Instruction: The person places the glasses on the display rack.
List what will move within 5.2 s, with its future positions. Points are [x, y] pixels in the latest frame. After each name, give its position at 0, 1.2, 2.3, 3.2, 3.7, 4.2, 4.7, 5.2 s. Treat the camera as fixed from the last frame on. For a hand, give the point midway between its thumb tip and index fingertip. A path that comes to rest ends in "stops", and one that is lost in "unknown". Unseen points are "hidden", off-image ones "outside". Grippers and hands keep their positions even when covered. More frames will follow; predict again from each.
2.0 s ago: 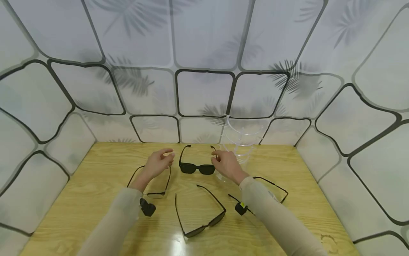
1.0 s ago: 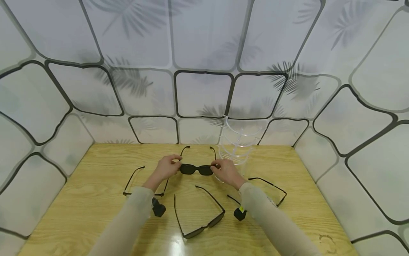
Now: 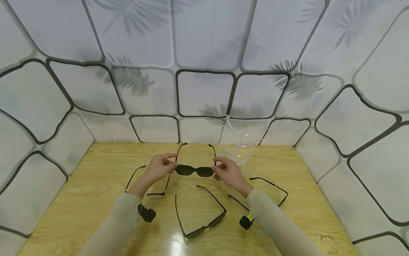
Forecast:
black thick-framed sunglasses: [195, 170] [201, 186] [219, 181] [225, 172] [226, 169] [229, 167] stops
left hand: [179, 159] [185, 170] [204, 165] [210, 158] [211, 156] [214, 154] stops
right hand: [211, 163] [221, 181] [238, 178] [242, 170] [243, 167] [245, 165] stops

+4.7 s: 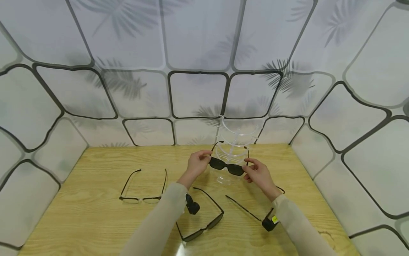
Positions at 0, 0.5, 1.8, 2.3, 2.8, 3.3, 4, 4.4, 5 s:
left hand: [211, 154] [211, 155] [211, 155] [208, 159] [195, 169] [184, 182] [171, 203] [177, 214] [182, 222]
right hand: [243, 163] [243, 163] [245, 163] [246, 165] [235, 174] [224, 183] [217, 192] [213, 197] [212, 203]

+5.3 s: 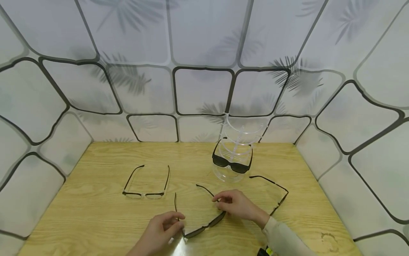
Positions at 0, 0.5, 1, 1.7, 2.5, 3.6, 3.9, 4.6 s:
dark slim-framed sunglasses: [207, 225] [207, 221] [204, 215] [210, 202] [221, 189] [229, 173] [230, 165] [233, 161]
left hand: [185, 221] [183, 213] [184, 200] [193, 180] [205, 169] [213, 159] [215, 155] [218, 148]
right hand: [214, 202] [217, 199] [221, 197] [230, 191] [242, 183] [250, 166] [251, 163] [252, 157]

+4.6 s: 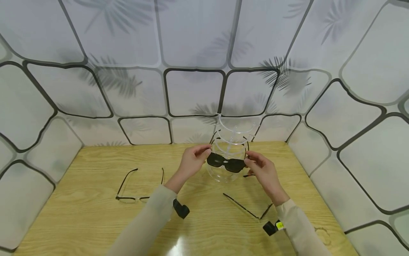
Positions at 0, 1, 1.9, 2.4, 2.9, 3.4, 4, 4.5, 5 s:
left hand: [211, 148] [213, 144] [213, 144] [213, 144] [213, 145] [210, 146] [215, 168] [233, 190] [246, 208]
right hand: [245, 156] [245, 153] [244, 152] [244, 152] [244, 152] [248, 154] [262, 161] [271, 167] [275, 173]

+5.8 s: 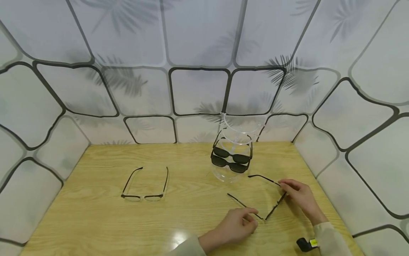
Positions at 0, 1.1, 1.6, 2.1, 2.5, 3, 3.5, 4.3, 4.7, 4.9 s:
metal-framed aviator sunglasses: [277, 204] [275, 206] [272, 206] [267, 201] [261, 192] [253, 184] [243, 173] [237, 158] [237, 151] [237, 150]
left hand: [258, 218] [256, 213] [252, 207] [242, 196] [234, 184] [226, 175] [220, 163] [215, 146] [216, 140] [216, 138]
right hand: [279, 181] [277, 184] [280, 186] [283, 188] [281, 183] [275, 175] [268, 168] [260, 155] [259, 150] [259, 149]

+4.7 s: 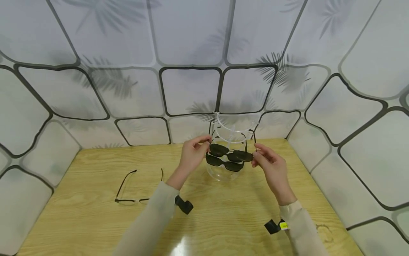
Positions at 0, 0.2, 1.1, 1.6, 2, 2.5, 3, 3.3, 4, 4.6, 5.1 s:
left hand: [210, 139] [210, 138] [209, 133] [209, 133] [210, 133] [211, 133] [211, 133] [211, 134] [209, 136] [198, 146] [179, 158]
right hand: [253, 148] [253, 147] [251, 144] [250, 143] [250, 143] [250, 143] [250, 144] [250, 144] [254, 144] [255, 150] [236, 161]

